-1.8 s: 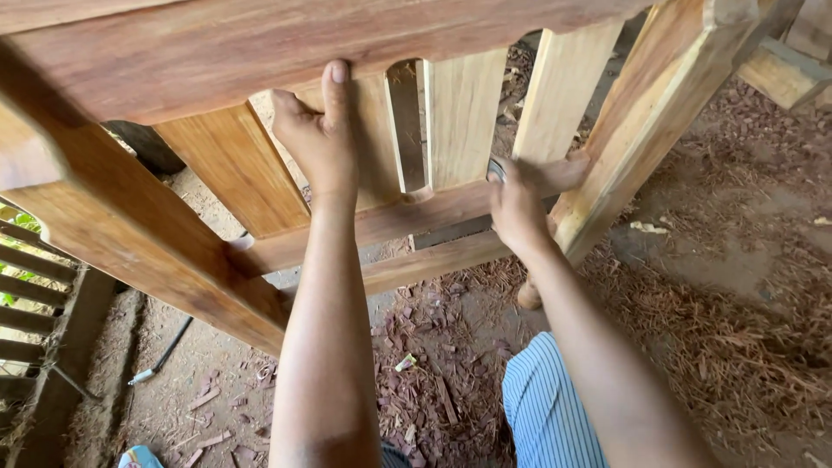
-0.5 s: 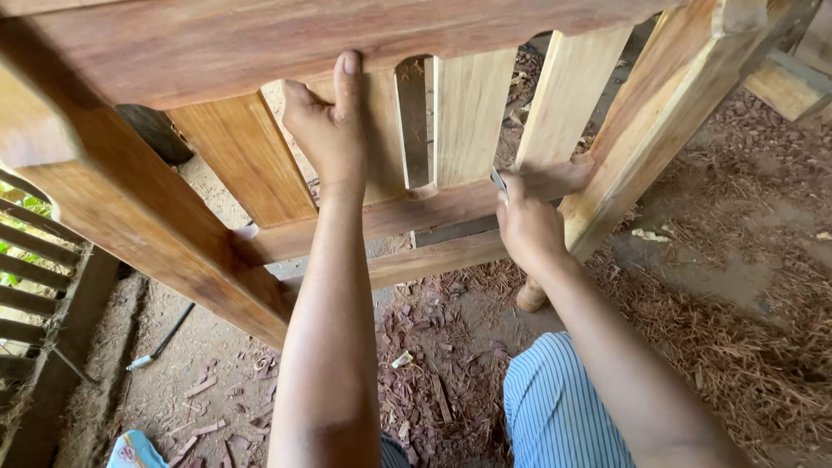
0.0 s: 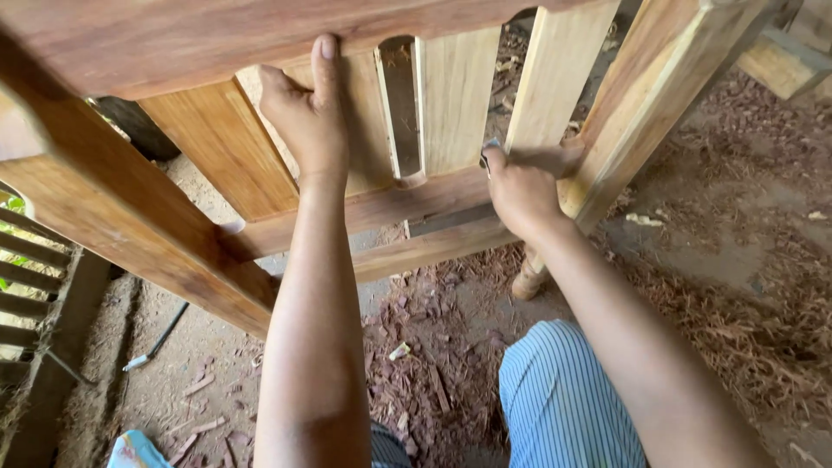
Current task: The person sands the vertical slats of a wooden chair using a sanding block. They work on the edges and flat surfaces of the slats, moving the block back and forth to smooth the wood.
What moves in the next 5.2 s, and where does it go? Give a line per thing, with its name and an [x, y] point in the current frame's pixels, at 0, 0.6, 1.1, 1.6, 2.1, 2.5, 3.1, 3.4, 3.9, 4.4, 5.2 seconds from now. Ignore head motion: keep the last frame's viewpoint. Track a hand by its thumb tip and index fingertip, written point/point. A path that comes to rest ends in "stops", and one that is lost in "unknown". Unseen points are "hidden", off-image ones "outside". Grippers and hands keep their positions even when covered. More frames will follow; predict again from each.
small blue-gray sanding block: [489, 155] [490, 162] [487, 158] [477, 265] [472, 299] [494, 267] [488, 271] [420, 158] [405, 180] [403, 186] [394, 126]
left hand: [328, 40]/[312, 79] [317, 44]/[312, 68] [319, 41]/[305, 82] [322, 41]/[312, 73] [324, 26]/[309, 27] [314, 17]/[298, 22] [316, 26]/[309, 77] [324, 39]/[310, 83] [333, 46]/[316, 90] [332, 132]/[339, 134] [336, 134]/[338, 138]
right hand: [495, 165]/[502, 159] [496, 179]/[505, 172] [498, 173]/[499, 165] [488, 267]/[485, 256] [483, 294]/[469, 268] [502, 271]/[493, 250] [491, 288]/[487, 261] [424, 202]/[427, 160] [404, 196]/[409, 170] [402, 207]/[404, 173] [383, 135]/[388, 101]

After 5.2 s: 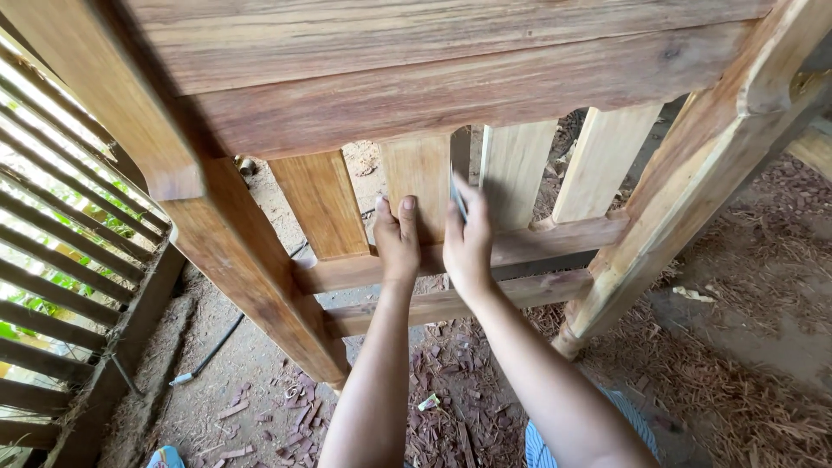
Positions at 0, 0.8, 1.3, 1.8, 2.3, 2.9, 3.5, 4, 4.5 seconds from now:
small blue-gray sanding block: [458, 196] [453, 148] [455, 171] [452, 154] [455, 210] [453, 207] [454, 239] [458, 163] [460, 150]
right hand: [448, 203]/[455, 176] [436, 162]/[445, 162] [445, 185]/[459, 145] [442, 173]/[450, 146] [446, 217]/[452, 190] [447, 224]/[454, 206] [449, 256]/[457, 212] [451, 196]/[459, 149] [450, 170]/[463, 126]

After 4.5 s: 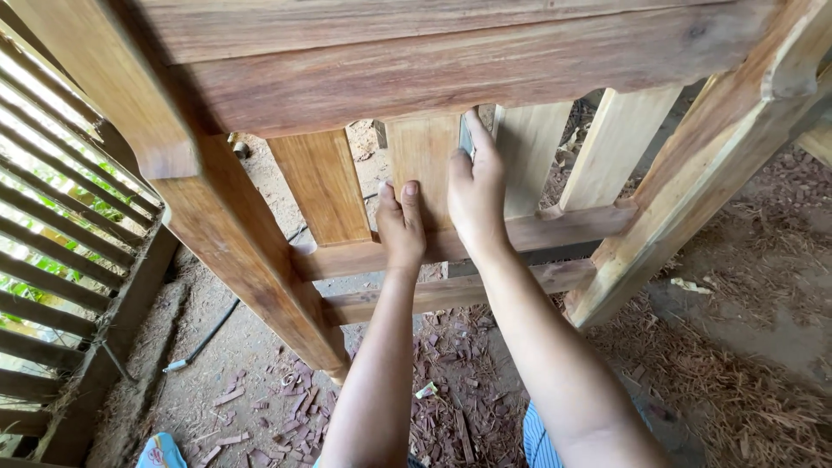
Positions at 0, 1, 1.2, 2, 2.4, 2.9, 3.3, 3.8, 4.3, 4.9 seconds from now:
small blue-gray sanding block: [465, 137] [464, 159] [463, 209] [512, 344] [559, 371] [559, 390] [543, 395] [545, 390] [477, 351] [441, 163]
left hand: [409, 183]/[409, 184] [406, 182]/[409, 189] [404, 182]/[410, 199] [408, 182]/[415, 195] [407, 184]/[411, 195] [414, 186]/[392, 183] [488, 287]/[480, 239] [505, 300]/[499, 296] [490, 343]/[488, 349] [413, 181]/[422, 152]
right hand: [455, 157]/[468, 112] [455, 179]/[473, 135] [459, 219]/[468, 178] [510, 355]/[500, 329] [559, 382]/[556, 354] [560, 407]/[554, 378] [544, 412]/[536, 383] [548, 399]/[540, 380] [539, 358]/[534, 339] [531, 374]/[536, 341]

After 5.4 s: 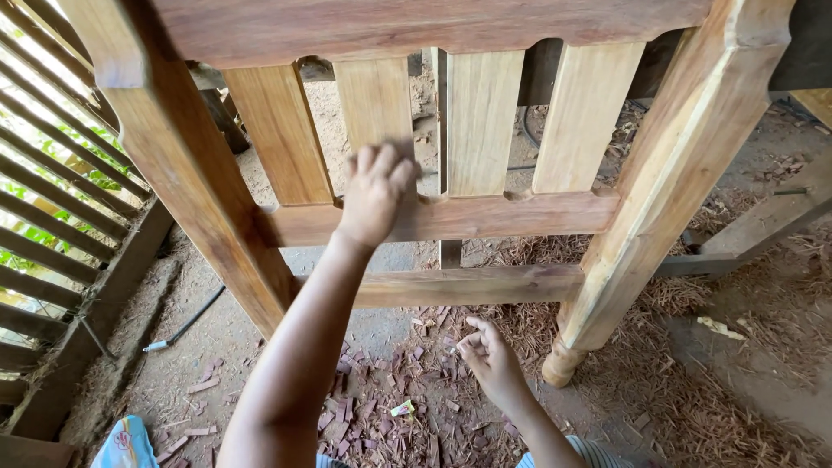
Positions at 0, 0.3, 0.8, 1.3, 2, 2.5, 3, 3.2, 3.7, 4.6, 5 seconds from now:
small blue-gray sanding block: [398, 153] [397, 158] [405, 181] [408, 177] [390, 132] [402, 139] [395, 135] [409, 180] [415, 194] [383, 197] [378, 196]
left hand: [412, 175]/[412, 173] [410, 166]/[405, 167] [401, 187]/[404, 187] [398, 182]/[405, 183] [380, 140]/[379, 140] [399, 146]/[392, 129] [395, 144]/[390, 149] [402, 175]/[407, 181] [409, 190]/[411, 193] [367, 189]/[374, 197] [365, 191]/[370, 195]
right hand: [461, 348]/[469, 319] [459, 348]/[466, 320] [459, 350]/[460, 327] [456, 353]/[455, 334] [452, 353]/[453, 337] [451, 351]/[451, 335] [450, 351]/[451, 333] [448, 351]/[448, 333] [448, 350]/[447, 333] [454, 354]/[452, 338] [457, 355]/[455, 337]

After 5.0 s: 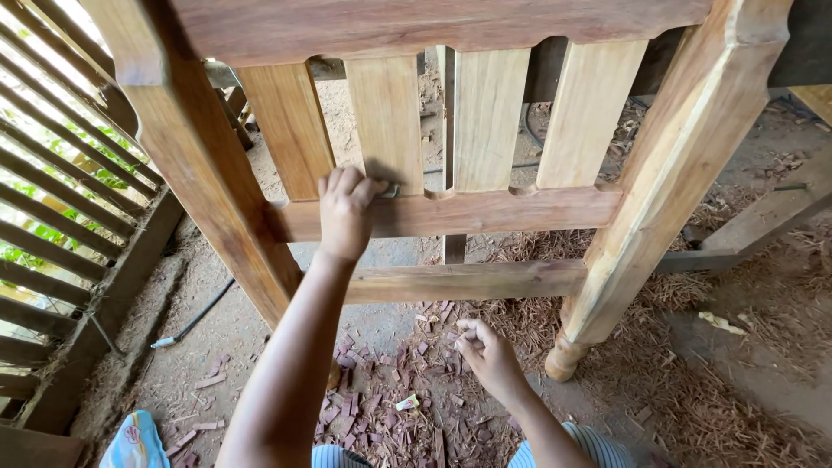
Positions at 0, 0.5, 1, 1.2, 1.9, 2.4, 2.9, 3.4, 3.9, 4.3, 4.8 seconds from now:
small blue-gray sanding block: [385, 189] [379, 179] [393, 182] [390, 207] [412, 217] [374, 170] [360, 145] [363, 109] [406, 198] [413, 199] [353, 189]
left hand: [373, 184]/[377, 188] [366, 167]/[369, 178] [383, 171]/[379, 185] [385, 208]/[384, 213] [350, 313]/[346, 302] [338, 315]/[348, 303] [345, 318]/[356, 308] [349, 322]/[358, 311] [354, 322]/[364, 309] stops
right hand: [460, 344]/[458, 327] [458, 341]/[457, 324] [459, 337]/[458, 323] [462, 334]/[461, 323] [410, 221]/[415, 216] [371, 166]/[381, 170] [360, 131]/[375, 146] [358, 111]/[371, 104] [414, 187]/[411, 195] [419, 188]/[417, 197] [364, 166]/[370, 176]

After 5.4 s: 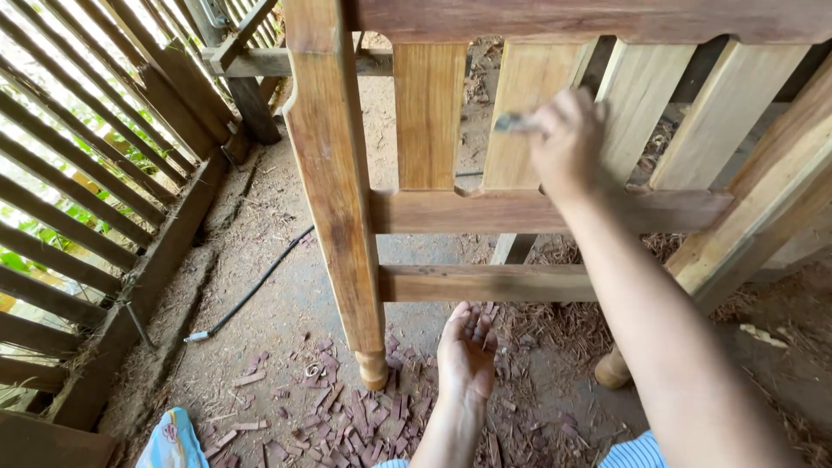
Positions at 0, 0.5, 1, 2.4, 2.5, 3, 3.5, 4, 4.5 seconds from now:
small blue-gray sanding block: [514, 124] [520, 121] [541, 108] [529, 173] [528, 178] [517, 180] [511, 177] [502, 181] [490, 176]
right hand: [519, 109]/[523, 128] [538, 103]/[535, 121] [552, 86]/[556, 105] [547, 155]/[542, 169] [543, 158]/[538, 173] [526, 158]/[527, 175] [529, 159]/[520, 172] [522, 149]/[520, 166] [504, 151]/[506, 165]

